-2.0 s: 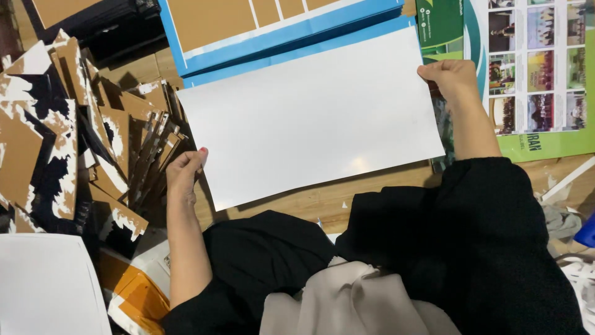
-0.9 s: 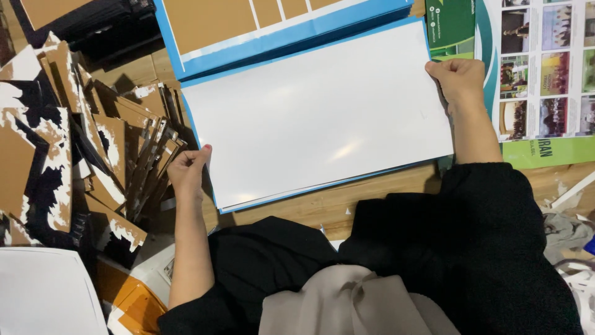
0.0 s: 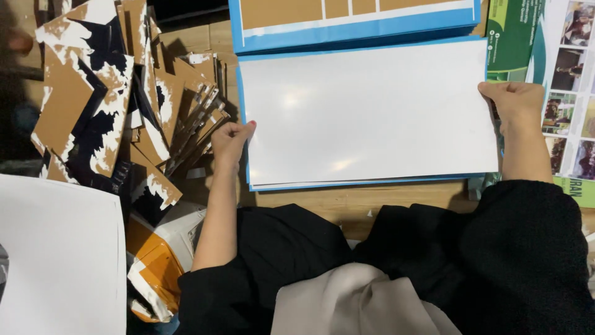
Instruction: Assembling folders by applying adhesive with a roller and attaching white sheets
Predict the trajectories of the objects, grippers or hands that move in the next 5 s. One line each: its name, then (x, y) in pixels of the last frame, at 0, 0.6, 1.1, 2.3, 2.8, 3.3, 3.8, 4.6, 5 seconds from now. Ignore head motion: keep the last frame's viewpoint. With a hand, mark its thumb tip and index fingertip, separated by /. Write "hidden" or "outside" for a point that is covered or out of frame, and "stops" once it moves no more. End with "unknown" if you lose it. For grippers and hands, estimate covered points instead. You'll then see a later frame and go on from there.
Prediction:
glossy white sheet: (368, 114) (368, 114) (365, 116) (365, 116) (364, 115) (367, 114) (368, 113) (364, 103) (357, 108)
left hand: (253, 124)/(247, 132) (254, 124)/(245, 138) (246, 69)/(242, 68) (248, 65)/(246, 77) (248, 67)/(242, 76) (244, 64)/(244, 78) (250, 105)/(242, 94) (243, 174)/(245, 173) (252, 171)/(244, 171)
right hand: (481, 84)/(492, 93) (480, 85)/(494, 96) (479, 87)/(494, 98) (479, 89)/(493, 101) (479, 91)/(485, 94) (476, 87)/(487, 95) (478, 89)/(493, 96) (499, 133)/(501, 142) (482, 161)/(485, 167)

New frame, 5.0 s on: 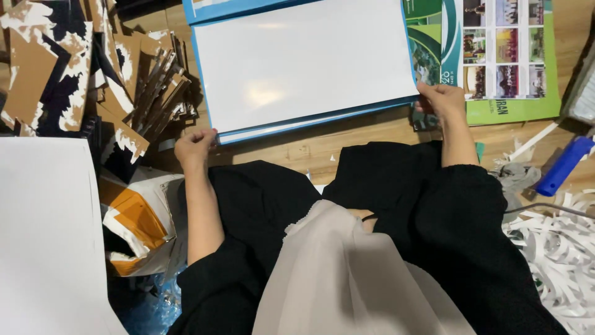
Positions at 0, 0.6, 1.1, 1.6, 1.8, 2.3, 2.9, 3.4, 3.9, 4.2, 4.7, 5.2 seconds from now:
grey cloth rag: (516, 179) (516, 179) (516, 179) (516, 179) (516, 179) (516, 179) (516, 179) (516, 179) (516, 179) (516, 179) (516, 179) (503, 195)
small green scraper: (480, 150) (480, 150) (480, 150) (480, 150) (480, 150) (480, 150) (480, 150) (480, 150) (491, 140) (497, 134) (389, 62) (478, 130)
left hand: (219, 132)/(212, 134) (220, 134)/(213, 133) (217, 133)/(217, 137) (218, 132)/(217, 138) (218, 134)/(218, 139) (218, 136)/(214, 138) (320, 91)/(312, 64) (327, 88)/(308, 61) (307, 95)/(284, 67) (294, 88)/(273, 65) (298, 84)/(279, 58) (299, 88)/(279, 60)
right hand: (415, 87)/(420, 93) (411, 92)/(418, 94) (412, 91)/(418, 95) (414, 91)/(423, 97) (414, 91)/(421, 99) (414, 89)/(419, 95) (413, 95)/(420, 97) (360, 88)/(384, 54) (471, 144)/(487, 136) (482, 142)/(497, 135) (391, 88)/(397, 72) (487, 193)/(508, 190)

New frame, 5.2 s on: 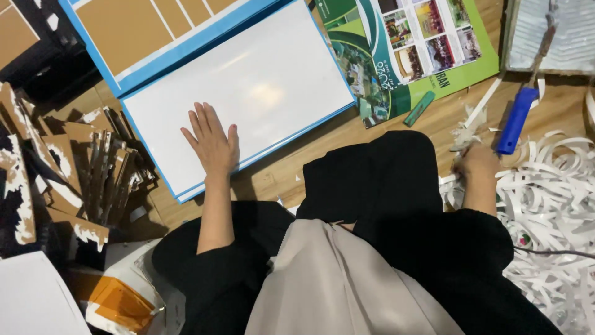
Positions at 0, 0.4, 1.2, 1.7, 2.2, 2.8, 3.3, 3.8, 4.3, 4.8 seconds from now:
grey cloth rag: (468, 163) (478, 111) (288, 28) (251, 50) (327, 55) (307, 143) (291, 216) (301, 220) (291, 213) (262, 169)
left hand: (233, 127)/(205, 107) (234, 129)/(209, 109) (199, 122)/(174, 102) (200, 123)/(168, 107) (202, 123)/(175, 109) (336, 147)/(320, 118) (258, 181)/(275, 176) (276, 185)/(288, 180) (271, 191)/(278, 174) (249, 146)/(243, 130)
right hand: (453, 165)/(472, 156) (499, 122)/(491, 113) (288, 17)/outside (234, 55)/(223, 31) (321, 60)/(327, 35) (346, 151)/(332, 127) (565, 290)/(562, 284) (517, 248)/(530, 253) (576, 291)/(581, 290) (270, 149)/(259, 126)

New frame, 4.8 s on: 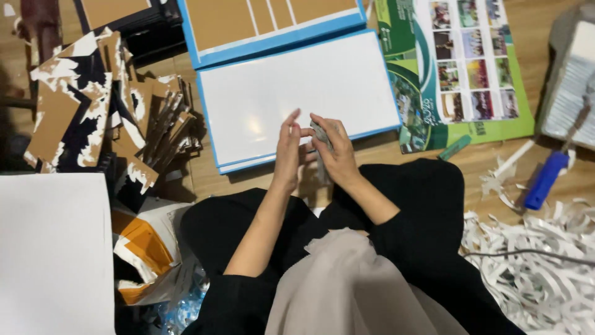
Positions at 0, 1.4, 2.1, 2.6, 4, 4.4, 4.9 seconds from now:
grey cloth rag: (322, 141) (245, 97) (246, 96) (371, 77) (307, 127) stops
left hand: (304, 129)/(300, 116) (296, 153)/(292, 128) (298, 144)/(293, 118) (306, 145)/(290, 114) (211, 118)/(213, 110) stops
right hand: (320, 136)/(318, 114) (230, 73)/(228, 50) (225, 71)/(221, 49) (363, 71)/(378, 47) (256, 255)/(237, 187) (257, 298)/(225, 212) (253, 331)/(219, 232)

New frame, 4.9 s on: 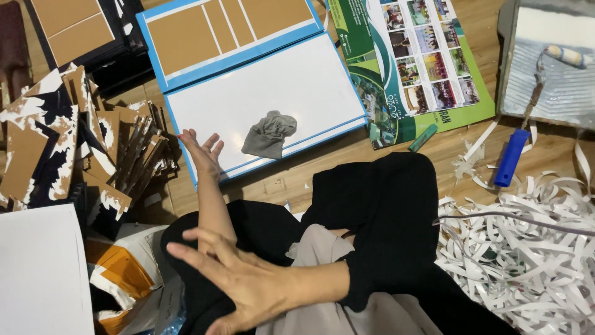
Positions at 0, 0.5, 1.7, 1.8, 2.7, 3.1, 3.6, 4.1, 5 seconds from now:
grey cloth rag: (269, 135) (269, 135) (269, 135) (269, 135) (200, 180) (219, 179) (332, 131) (293, 141) (216, 105)
left hand: (178, 139)/(184, 131) (178, 139)/(183, 132) (178, 137)/(185, 130) (178, 134)/(185, 129) (146, 114)/(166, 109) (158, 116)/(169, 110) (220, 132)/(189, 118) (219, 133)/(195, 118) (256, 129)/(241, 115)
right hand: (208, 334)/(173, 242) (209, 331)/(176, 241) outside/(172, 241) (196, 312)/(175, 218) (205, 169)/(196, 146) (220, 168)/(201, 161) (329, 123)/(325, 106) (290, 142)/(280, 118) (211, 87)/(212, 65)

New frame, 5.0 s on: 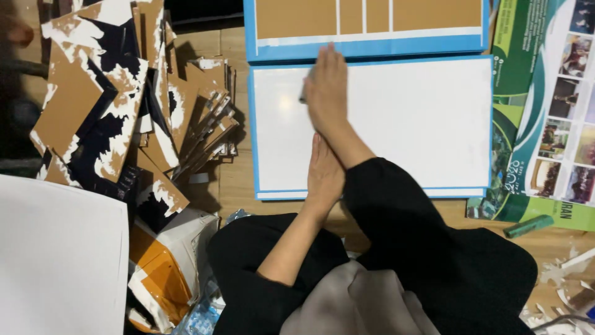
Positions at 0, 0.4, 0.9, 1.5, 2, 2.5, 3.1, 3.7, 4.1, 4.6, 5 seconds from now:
grey cloth rag: (305, 95) (342, 117) (399, 151) (406, 228) (406, 228) (406, 228) (406, 228) (381, 228) (373, 139) (390, 137) (378, 125)
small green scraper: (528, 226) (528, 226) (528, 226) (534, 218) (373, 131) (382, 61) (477, 88) (514, 228) stops
left hand: (352, 157)/(340, 132) (365, 163)/(346, 127) (359, 177)/(351, 140) (358, 175)/(344, 139) (345, 145)/(329, 113) (338, 140)/(325, 111) (336, 141)/(324, 112) (337, 149)/(315, 118) (340, 149)/(315, 115) stops
right hand: (312, 76)/(327, 50) (233, 152)/(225, 119) (408, 156)/(415, 137) (518, 213)/(541, 218) (375, 138)/(377, 123) (373, 71)/(378, 59) (469, 97)/(483, 91) (390, 228)/(392, 223) (383, 132)/(381, 130) (396, 134)/(393, 138) (376, 140)/(373, 140)

